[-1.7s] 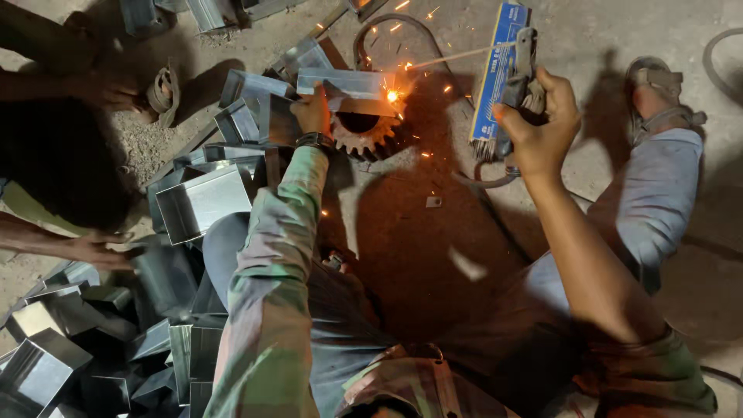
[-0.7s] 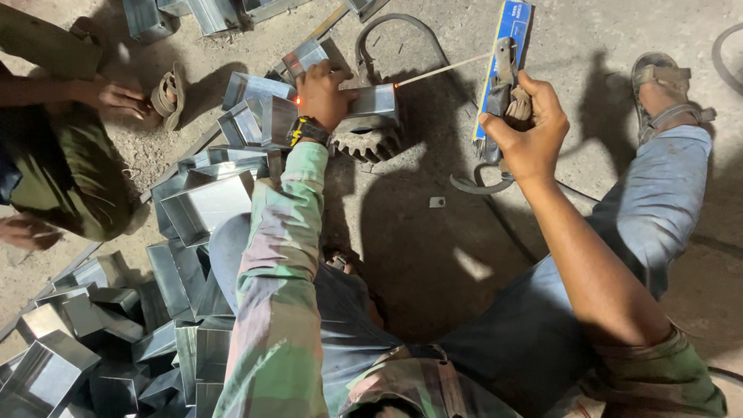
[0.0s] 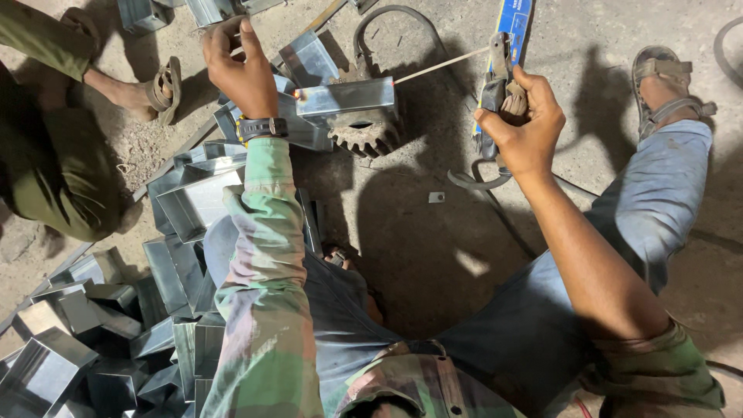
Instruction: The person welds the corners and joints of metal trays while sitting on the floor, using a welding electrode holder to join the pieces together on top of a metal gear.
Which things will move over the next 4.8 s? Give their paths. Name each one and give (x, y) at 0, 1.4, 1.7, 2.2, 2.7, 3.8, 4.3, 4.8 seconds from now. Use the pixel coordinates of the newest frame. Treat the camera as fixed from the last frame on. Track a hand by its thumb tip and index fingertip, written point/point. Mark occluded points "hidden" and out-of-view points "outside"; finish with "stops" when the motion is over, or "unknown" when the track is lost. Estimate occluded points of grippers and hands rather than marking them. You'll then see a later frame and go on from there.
welding electrode holder with rod: (496, 93) (511, 89) (505, 91) (499, 97) (496, 96) (478, 99) (481, 104) (479, 108)
rectangular sheet-metal tray: (346, 100) (356, 111) (353, 128) (361, 116) (351, 86) (345, 80) stops
left hand: (244, 24)/(243, 24) (351, 122)/(344, 102) (363, 158)/(363, 148) (336, 106)/(340, 101) (324, 78)/(330, 67) (253, 46)/(254, 29) (257, 42)/(257, 27) (260, 41)/(262, 27)
right hand: (482, 109)/(510, 74) (496, 106)/(525, 73) (489, 105)/(519, 73) (484, 113)/(513, 81) (481, 115)/(511, 81) (468, 128)/(488, 87) (467, 130)/(500, 86) (464, 134)/(498, 89)

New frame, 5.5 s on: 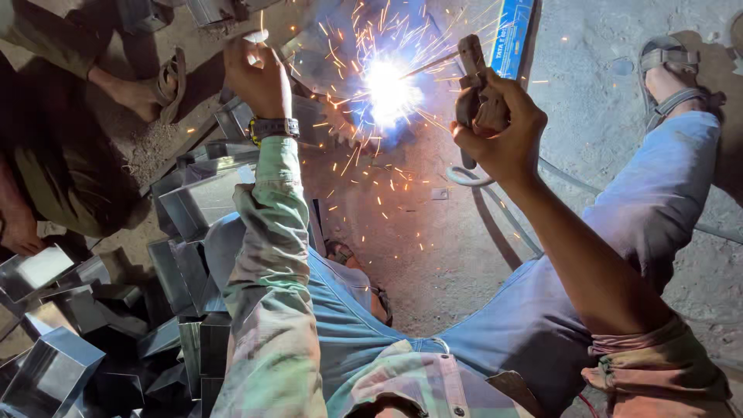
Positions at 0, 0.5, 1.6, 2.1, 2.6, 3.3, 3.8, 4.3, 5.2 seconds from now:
welding electrode holder with rod: (470, 95) (492, 79) (475, 95) (480, 93) (480, 94) (532, 71) (620, 53) (614, 61) (571, 85)
rectangular sheet-metal tray: (337, 77) (331, 82) (338, 100) (338, 100) (338, 100) (338, 100) (364, 147) hidden hidden
left hand: (261, 47)/(261, 35) (301, 73)/(290, 82) (288, 46)/(286, 39) (242, 21)/(243, 25) (245, 21)/(244, 29) (324, 65)/(309, 44) (350, 144)/(352, 137) unknown
right hand: (458, 124)/(487, 76) (474, 103)/(509, 62) (461, 114)/(492, 73) (464, 115)/(492, 73) (465, 114)/(492, 74) (511, 87)/(551, 55) (603, 58)/(646, 30) (604, 63)/(642, 41) (576, 57)/(569, 65)

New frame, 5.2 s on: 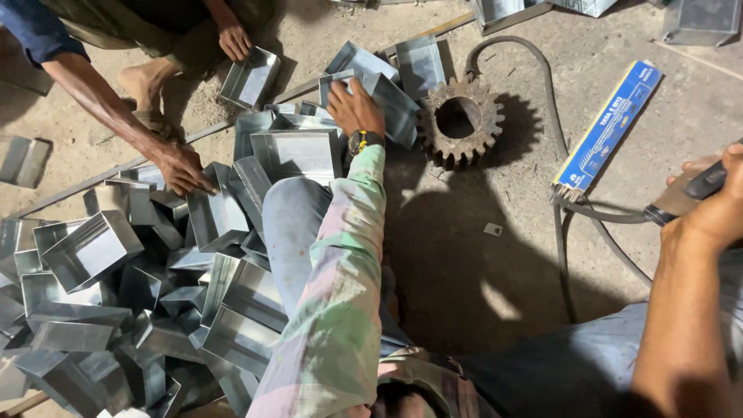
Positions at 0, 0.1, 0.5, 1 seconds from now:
welding electrode holder with rod: (708, 181) (703, 174) (690, 152) (632, 145)
rectangular sheet-metal tray: (296, 157) (296, 157) (306, 149) (446, 90)
left hand: (362, 94)/(349, 86) (351, 95)/(323, 89) (319, 126)/(324, 139) (469, 100)/(470, 98)
right hand: (729, 157)/(715, 162) (723, 153)/(712, 156) (680, 155)/(721, 141) (616, 152)/(658, 134)

